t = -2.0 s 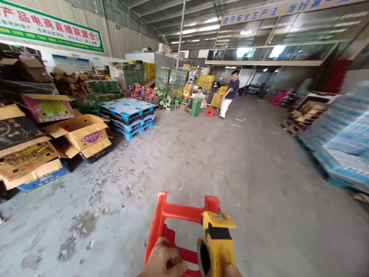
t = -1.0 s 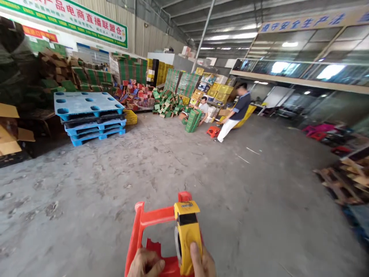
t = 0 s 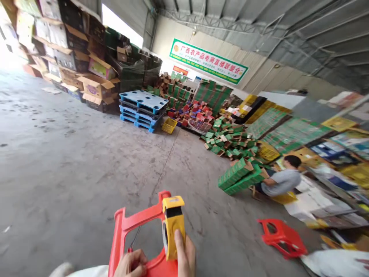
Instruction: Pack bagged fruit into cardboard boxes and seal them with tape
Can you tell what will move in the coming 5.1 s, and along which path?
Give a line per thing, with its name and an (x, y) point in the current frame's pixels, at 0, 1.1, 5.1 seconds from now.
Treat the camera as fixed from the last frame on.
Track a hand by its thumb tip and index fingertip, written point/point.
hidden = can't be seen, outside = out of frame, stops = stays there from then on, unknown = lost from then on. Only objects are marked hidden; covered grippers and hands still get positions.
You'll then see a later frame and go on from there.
red plastic stool: (144, 242) (273, 231) hidden
yellow tape dispenser: (173, 225) (259, 210) hidden
left hand: (148, 260)/(141, 265) (266, 229)/(264, 236) (245, 201)/(241, 199)
right hand: (176, 225)/(169, 228) (268, 209)/(264, 214) unknown

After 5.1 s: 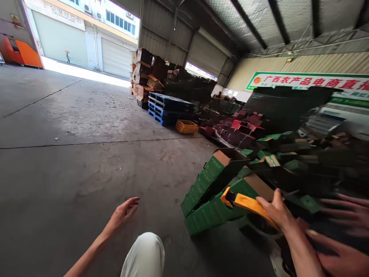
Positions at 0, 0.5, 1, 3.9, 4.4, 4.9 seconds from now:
yellow tape dispenser: hidden hidden (102, 231) (107, 244) hidden hidden
green cardboard box: hidden hidden (109, 203) (89, 236) (93, 227) (91, 233)
left hand: (135, 209)/(138, 204) (119, 223)/(124, 219) (74, 200)/(91, 202) (77, 244)/(66, 236) (74, 254)/(79, 233) (73, 241)/(73, 234)

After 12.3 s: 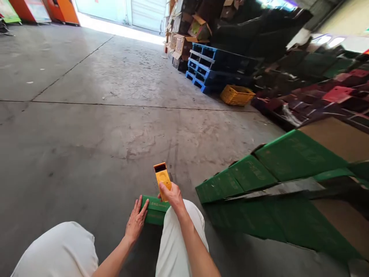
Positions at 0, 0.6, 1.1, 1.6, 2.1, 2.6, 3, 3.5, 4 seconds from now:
yellow tape dispenser: hidden (154, 188) (152, 193) (151, 197) (156, 198) (150, 199) stops
green cardboard box: (155, 211) (146, 208) (146, 208) (146, 208) (146, 208) (146, 208) (147, 204) (146, 204) hidden
left hand: (145, 213)/(149, 199) (128, 179)/(138, 185) (138, 187)/(140, 188) (140, 193)/(142, 195) (131, 192)/(129, 197) (133, 194)/(132, 198) (142, 200)/(142, 194) (146, 202)/(143, 193) unknown

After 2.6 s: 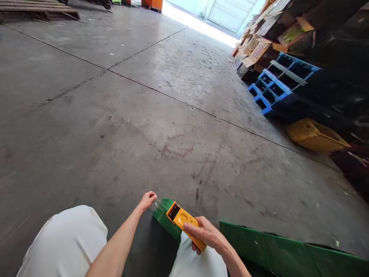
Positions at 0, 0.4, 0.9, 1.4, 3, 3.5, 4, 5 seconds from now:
yellow tape dispenser: (186, 224) (186, 224) (185, 223) (187, 223) (208, 268) (211, 274) outside (208, 273)
green cardboard box: (165, 216) (169, 216) (172, 218) hidden (201, 249) (202, 249) (198, 248) (212, 259)
left hand: (158, 195)/(155, 198) (163, 205)/(163, 197) (170, 213)/(167, 200) unknown
right hand: (181, 222)/(189, 230) (180, 223)/(190, 230) (180, 219)/(189, 229) (181, 220)/(190, 229) outside unknown

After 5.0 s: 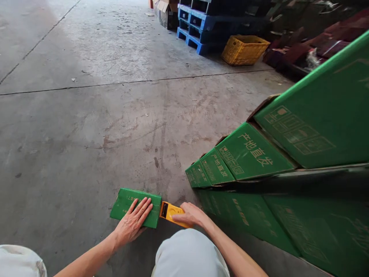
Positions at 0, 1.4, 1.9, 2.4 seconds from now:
yellow tape dispenser: (174, 214) hidden (204, 213) (201, 189)
green cardboard box: (136, 208) hidden outside outside
green cardboard box: (320, 112) (320, 112) (320, 112) (190, 118)
left hand: (141, 222)/(153, 205) (151, 161)/(152, 138) (273, 143)/(252, 133) unknown

